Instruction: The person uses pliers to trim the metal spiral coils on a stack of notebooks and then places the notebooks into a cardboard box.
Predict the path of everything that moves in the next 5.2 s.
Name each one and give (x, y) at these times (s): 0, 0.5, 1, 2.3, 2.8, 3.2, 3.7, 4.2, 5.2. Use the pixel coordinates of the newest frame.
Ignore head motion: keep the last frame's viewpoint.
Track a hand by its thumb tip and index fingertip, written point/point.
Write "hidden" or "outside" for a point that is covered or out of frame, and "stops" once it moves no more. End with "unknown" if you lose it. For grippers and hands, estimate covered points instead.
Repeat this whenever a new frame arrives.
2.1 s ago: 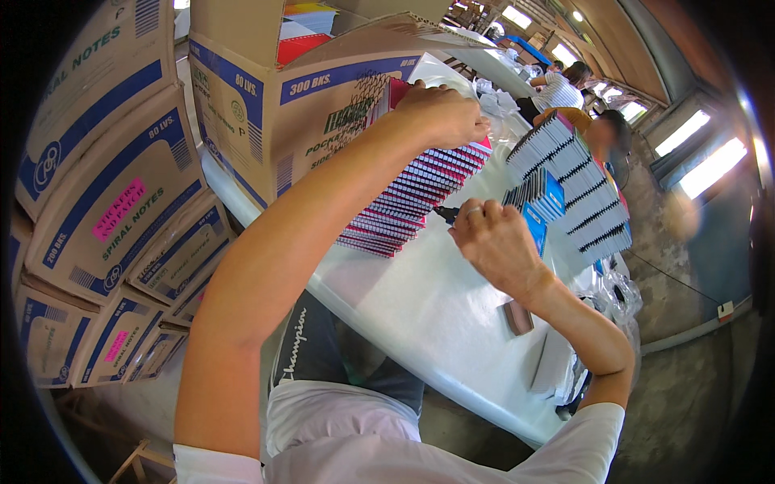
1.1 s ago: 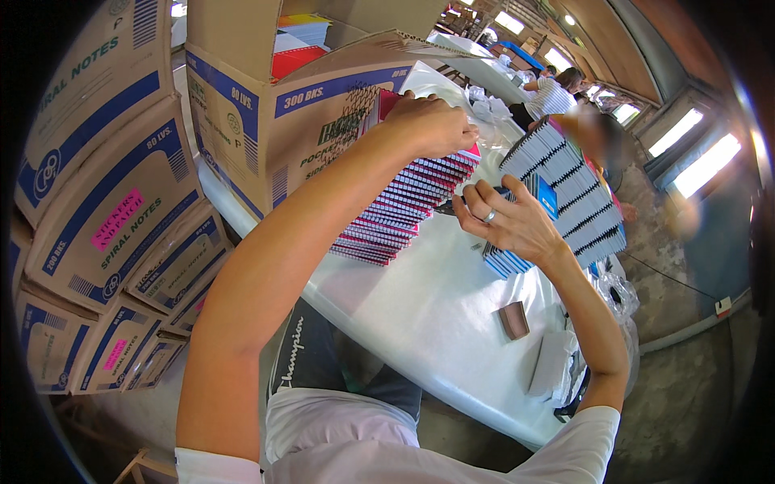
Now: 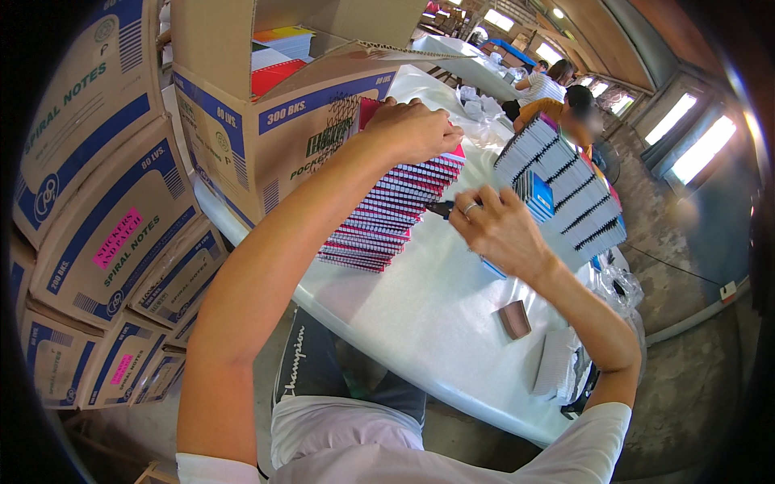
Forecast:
blue-handled pliers: (443, 209) (453, 203) (457, 204) (461, 200) (459, 192) (458, 200) (470, 186) (474, 177) (478, 175)
right hand: (470, 234)/(467, 222) (486, 203)/(470, 197) (488, 207)/(477, 205) (485, 221)/(477, 194) (492, 195)/(463, 184) (478, 231)/(482, 200) (501, 193)/(487, 179) (508, 184)/(489, 170) (508, 181)/(493, 168)

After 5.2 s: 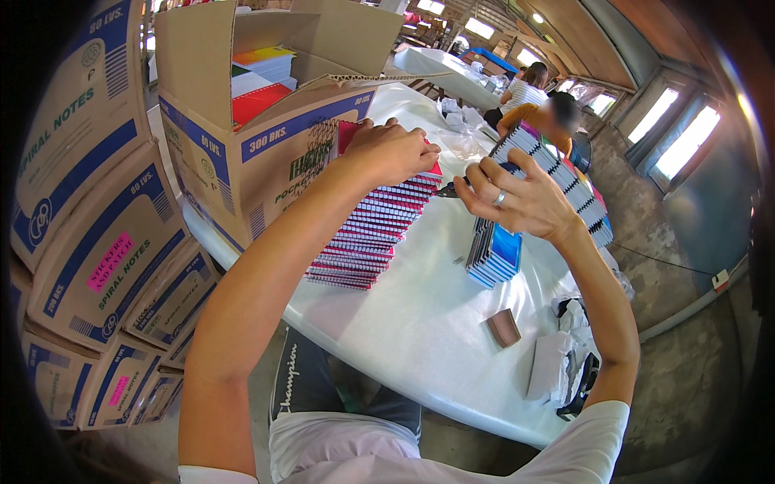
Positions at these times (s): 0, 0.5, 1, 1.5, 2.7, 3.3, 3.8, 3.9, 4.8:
blue-handled pliers: (452, 190) (458, 181) (449, 188) (459, 310) (464, 314) stops
stack of pink spiral notebooks: (371, 217) (369, 215) (369, 216) (372, 229) (380, 226) (383, 223) (425, 220) (420, 219) (427, 237)
left hand: (432, 156)/(426, 148) (432, 154)/(420, 147) (432, 159)/(426, 149) (451, 175)/(469, 137) (341, 207)/(342, 217) (297, 190)/(302, 181) (361, 165)/(358, 139) (359, 160)/(364, 137) (438, 237)/(460, 207)
right hand: (482, 193)/(467, 182) (491, 180)/(478, 171) (474, 206)/(475, 188) (449, 305)/(459, 287) (371, 282)/(378, 285) (473, 316)/(483, 306) (405, 215)/(438, 184) (400, 210)/(428, 182) (440, 335)/(462, 315)

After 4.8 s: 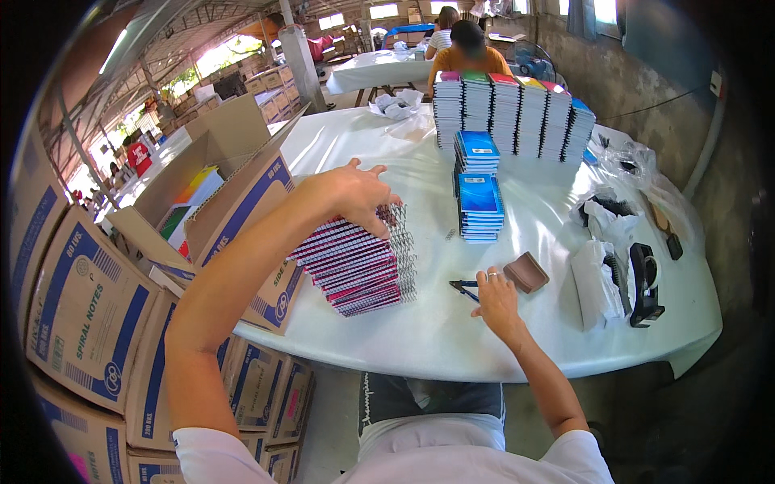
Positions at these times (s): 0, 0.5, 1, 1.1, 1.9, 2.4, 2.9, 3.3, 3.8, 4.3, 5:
blue-handled pliers: (467, 288) (459, 311) (382, 259) (379, 258) (374, 262) (381, 259) (374, 265) (374, 271) (373, 274) (375, 271) (382, 274)
left hand: (384, 240)/(399, 199) (380, 244)/(394, 203) (386, 222)/(435, 219) (386, 220)/(434, 219) (386, 223)/(429, 223) (382, 224)/(420, 231) (381, 223)/(414, 228) (383, 224)/(413, 231) (388, 224)/(410, 233) (387, 228)/(413, 237) (388, 233)/(413, 243)
right hand: (473, 311)/(484, 283) (455, 325)/(465, 308) (406, 239)/(358, 270) (405, 233)/(354, 266) (401, 242)/(347, 274) (406, 246)/(362, 277) (403, 244)/(354, 274) (399, 252)/(349, 281) (398, 253)/(350, 284) (399, 256)/(357, 289) (406, 259)/(363, 291)

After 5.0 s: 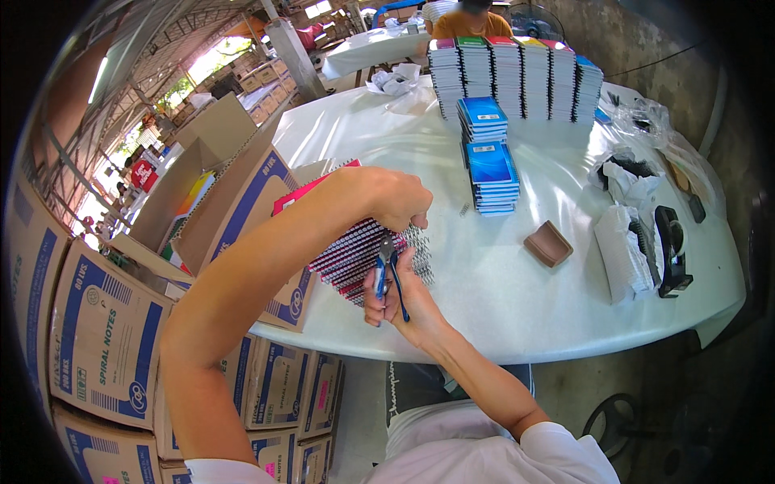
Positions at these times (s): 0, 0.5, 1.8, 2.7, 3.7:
blue-handled pliers: (386, 265) (387, 266) (389, 277) (394, 276) (395, 279)
left hand: (391, 217)/(420, 224) (393, 225)/(420, 226) (396, 234)/(426, 232) (400, 236)/(426, 236) (401, 239)/(430, 237)

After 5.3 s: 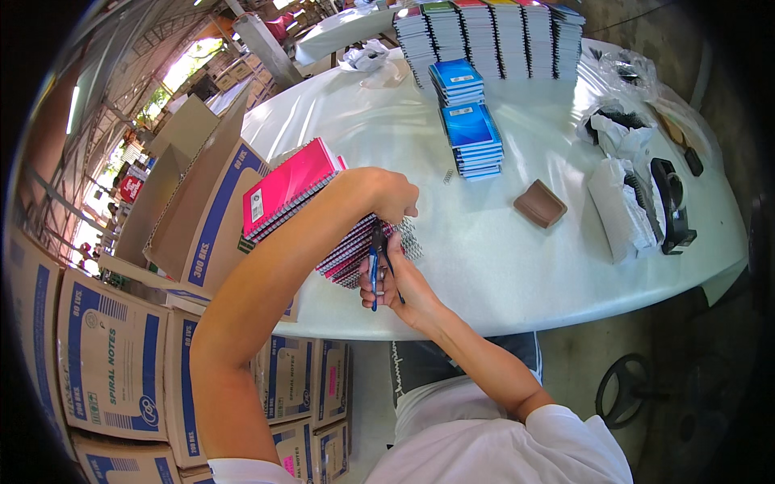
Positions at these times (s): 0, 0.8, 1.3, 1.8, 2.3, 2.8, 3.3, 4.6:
blue-handled pliers: (378, 260) (377, 263) (386, 263) (390, 261) (390, 258) (388, 270) (387, 271) (394, 268)
left hand: (385, 215)/(410, 213) (416, 221)/(405, 213) (404, 218)/(409, 214) (391, 215)/(415, 221) (393, 225)/(412, 231) (390, 223)/(416, 226) (392, 222)/(410, 221) (394, 225)/(417, 224)
right hand: (400, 230)/(364, 271) (399, 237)/(364, 278) (408, 237)/(371, 278) (412, 234)/(375, 275) (410, 233)/(379, 275) (411, 240)/(373, 281) (409, 242)/(375, 284) (416, 242)/(379, 280)

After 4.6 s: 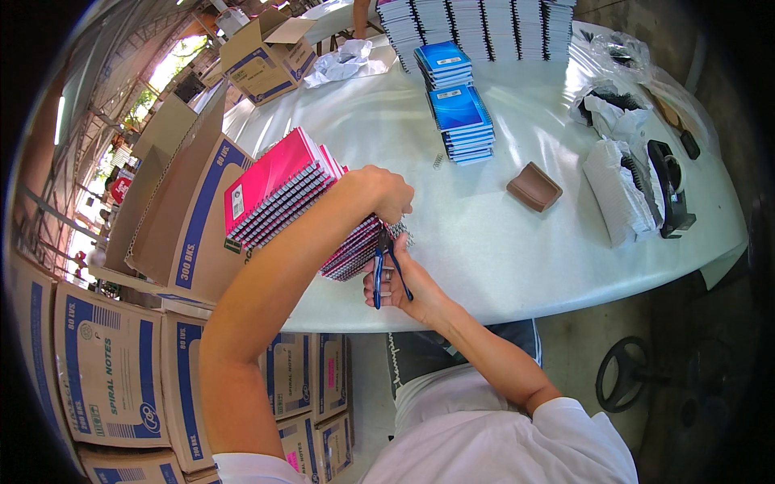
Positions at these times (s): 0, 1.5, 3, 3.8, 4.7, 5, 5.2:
blue-handled pliers: (384, 259) (384, 267) (388, 267) (388, 272) stops
left hand: (382, 214)/(407, 212) (389, 225)/(396, 222) (393, 230)/(400, 227) (396, 237)/(407, 233) (395, 237)/(404, 233) (389, 235)/(410, 235) (387, 235)/(409, 236)
right hand: (405, 231)/(369, 272) (402, 240)/(372, 280) (405, 244)/(378, 283) stops

